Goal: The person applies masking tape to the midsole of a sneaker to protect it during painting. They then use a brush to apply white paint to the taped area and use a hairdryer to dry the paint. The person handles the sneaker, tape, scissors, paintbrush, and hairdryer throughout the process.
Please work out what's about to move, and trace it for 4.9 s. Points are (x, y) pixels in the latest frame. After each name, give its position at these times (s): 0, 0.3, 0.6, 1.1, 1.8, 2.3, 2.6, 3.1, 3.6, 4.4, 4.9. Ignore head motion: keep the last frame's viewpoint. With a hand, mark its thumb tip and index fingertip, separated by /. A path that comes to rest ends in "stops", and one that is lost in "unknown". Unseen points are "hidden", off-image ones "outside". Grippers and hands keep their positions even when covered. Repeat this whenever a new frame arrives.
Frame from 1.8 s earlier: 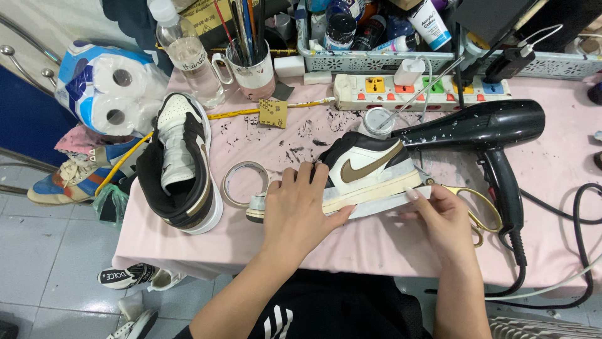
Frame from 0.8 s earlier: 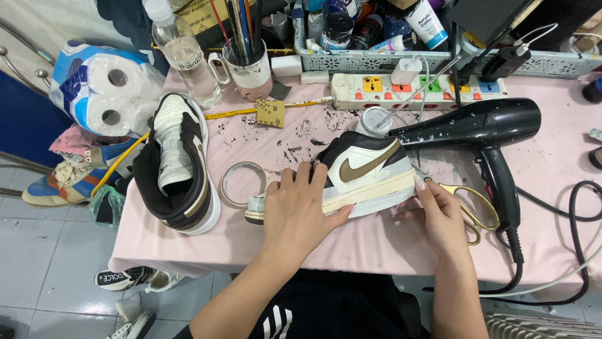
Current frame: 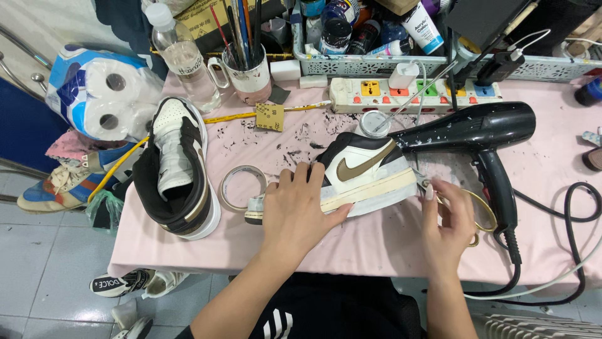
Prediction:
strip of masking tape: (383, 202) (382, 202) (381, 203) (383, 204) (383, 204) (382, 204) (382, 204) (381, 201) (377, 200) (377, 199) (374, 192)
left hand: (346, 208)/(316, 176) (345, 209)/(314, 174) (343, 210)/(312, 172) (346, 210)/(315, 173) (346, 209)/(315, 175) (346, 209)/(316, 175) (347, 209)/(315, 170) (347, 212)/(313, 174) (347, 212)/(316, 169) (343, 205)/(320, 154) (336, 203)/(313, 152)
right hand: (426, 194)/(431, 180) (412, 206)/(425, 185) (420, 190)/(407, 192) (421, 194)/(415, 196) (422, 192)/(413, 195) (422, 190)/(405, 194) (428, 192)/(429, 193) (382, 209)/(379, 177) (373, 210)/(370, 202) (390, 199)/(396, 171) (395, 195)/(392, 173)

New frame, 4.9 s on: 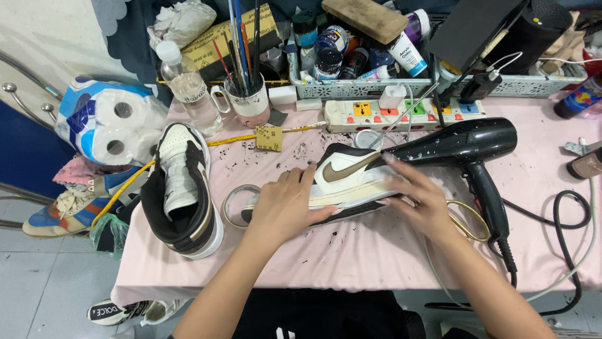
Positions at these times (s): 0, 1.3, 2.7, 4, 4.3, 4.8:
low-top sneaker with brown swoosh and cream midsole: (329, 188) (321, 204) (320, 206) (334, 202) (334, 167) (335, 133)
left hand: (334, 211)/(311, 165) (314, 242)/(310, 176) (313, 239)/(310, 181) (268, 196)/(251, 170) (265, 156)/(256, 133) (289, 118)/(273, 98)
right hand: (388, 203)/(384, 183) (357, 236)/(354, 169) (352, 234)/(345, 176) (403, 244)/(402, 178) (375, 232)/(422, 180) (350, 224)/(397, 175)

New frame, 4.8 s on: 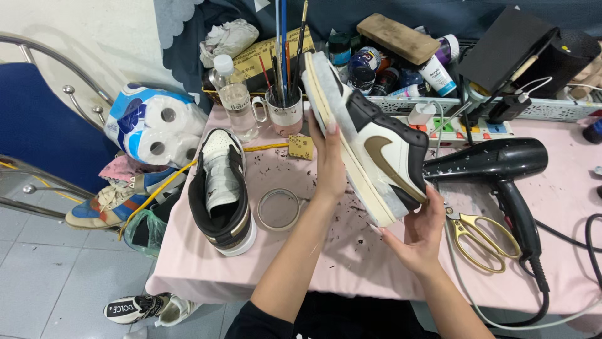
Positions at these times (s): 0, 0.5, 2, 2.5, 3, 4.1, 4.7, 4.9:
low-top sneaker with brown swoosh and cream midsole: (369, 143) (376, 140) (359, 162) (350, 175) (375, 179) (372, 192) (393, 185) (394, 185)
left hand: (328, 127)/(311, 110) (351, 149)/(326, 111) (328, 147)/(305, 115) (277, 150)/(300, 137) (296, 189)/(305, 174) (322, 207)/(307, 188) (301, 189)/(289, 166) (299, 188)/(286, 165)
right hand: (377, 230)/(427, 184) (380, 232)/(432, 182) (368, 246)/(413, 200) (391, 224)/(441, 174) (438, 198)/(445, 176) (437, 206)/(436, 194) (462, 217)/(485, 185) (462, 217)/(488, 182)

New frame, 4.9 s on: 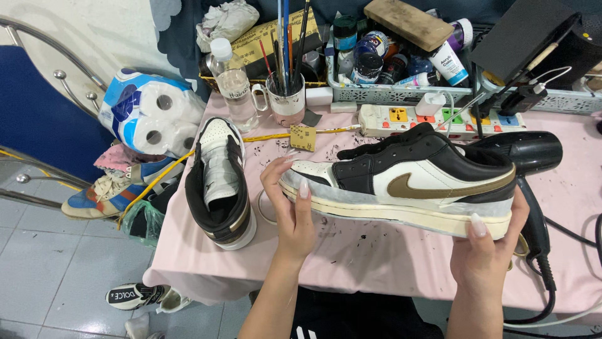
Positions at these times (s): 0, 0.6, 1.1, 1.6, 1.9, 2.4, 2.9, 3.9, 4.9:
low-top sneaker with brown swoosh and cream midsole: (404, 185) (387, 176) (382, 175) (386, 180) (401, 176) (385, 183) (381, 191) stops
roll of masking tape: (274, 205) (274, 205) (274, 205) (274, 205) (274, 205) (274, 205) (279, 203) (363, 201) (341, 189)
left hand: (303, 187)/(290, 162) (379, 208)/(309, 182) (393, 208)/(326, 172) (334, 201)/(295, 179) (329, 206)/(315, 176) (324, 207)/(303, 186) (274, 200)/(274, 186) (360, 236)/(357, 219) (360, 218)/(344, 197)
right hand: (476, 220)/(505, 182) (456, 208)/(480, 178) (453, 206)/(469, 178) (449, 211)/(462, 184) (477, 206)/(473, 169) (435, 200)/(459, 183) (436, 207)/(457, 196) (383, 225)/(392, 185) (487, 208)/(485, 207)

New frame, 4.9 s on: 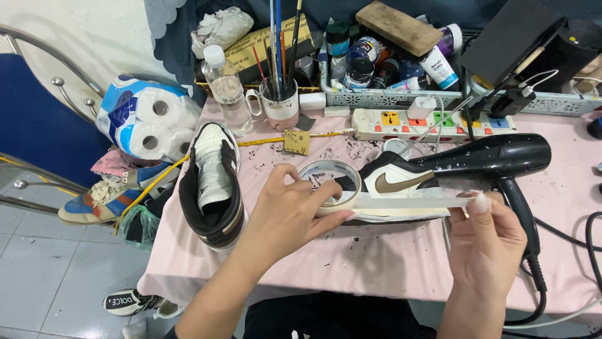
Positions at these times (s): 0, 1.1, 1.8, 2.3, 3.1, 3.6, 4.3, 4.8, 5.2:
roll of masking tape: (330, 186) (324, 181) (329, 163) (315, 167) (302, 175) (289, 155) (307, 172) (275, 155) (267, 168)
gold-handled scissors: hidden (472, 229) (398, 267) (375, 254) (394, 216) (466, 215) (456, 209) stops
strip of masking tape: (414, 202) (408, 212) hidden hidden hidden hidden (342, 192) (427, 188) (395, 227)
left hand: (350, 216)/(335, 195) (353, 211)/(350, 193) (358, 181)/(352, 146) (343, 181)/(338, 144) (309, 194)/(308, 150) (287, 166)/(292, 144) (290, 178)/(300, 158) (289, 163)/(288, 140) (353, 226)/(348, 201)
right hand: (476, 206)/(474, 204) (472, 248)/(488, 230) (456, 298)/(370, 304) (439, 270)/(345, 297) (428, 232)/(389, 254) (464, 239)/(446, 234) (387, 217)/(372, 190) (452, 196)/(443, 195) (431, 240)/(419, 238)

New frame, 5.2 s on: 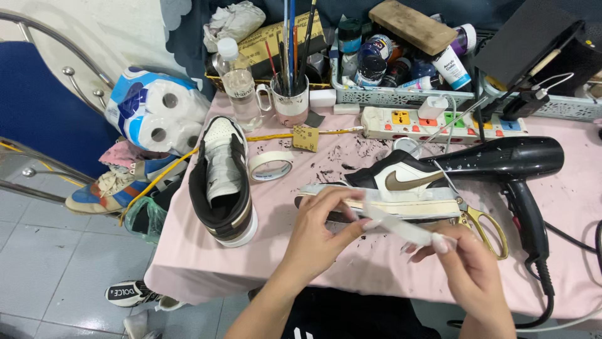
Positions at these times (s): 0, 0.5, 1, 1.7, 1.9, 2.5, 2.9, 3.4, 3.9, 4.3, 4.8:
low-top sneaker with brown swoosh and cream midsole: (381, 191) (381, 191) (381, 191) (381, 191) (381, 191) (379, 201) (379, 203) stops
strip of masking tape: (404, 227) (390, 233) (373, 215) (391, 208) (382, 209) (382, 234) (380, 238) (379, 238) (379, 238) (380, 238) (387, 247)
left hand: (362, 225)/(358, 199) (353, 229)/(345, 212) (356, 217)/(344, 197) (358, 198)/(346, 185) (349, 202)/(341, 190) (354, 237)/(349, 227) (353, 242)/(352, 227) (355, 244)/(354, 226) (357, 243)/(354, 226) (354, 246)/(350, 226) (351, 243)/(351, 222)
right hand: (441, 242)/(428, 240) (425, 242)/(410, 240) (428, 230)/(401, 237) (417, 220)/(416, 213) (410, 219)/(412, 219) (408, 238)/(414, 237) (402, 241)/(412, 245) (399, 242)/(413, 251) (399, 242)/(412, 252) (401, 240)/(415, 249) (422, 251)/(431, 260)

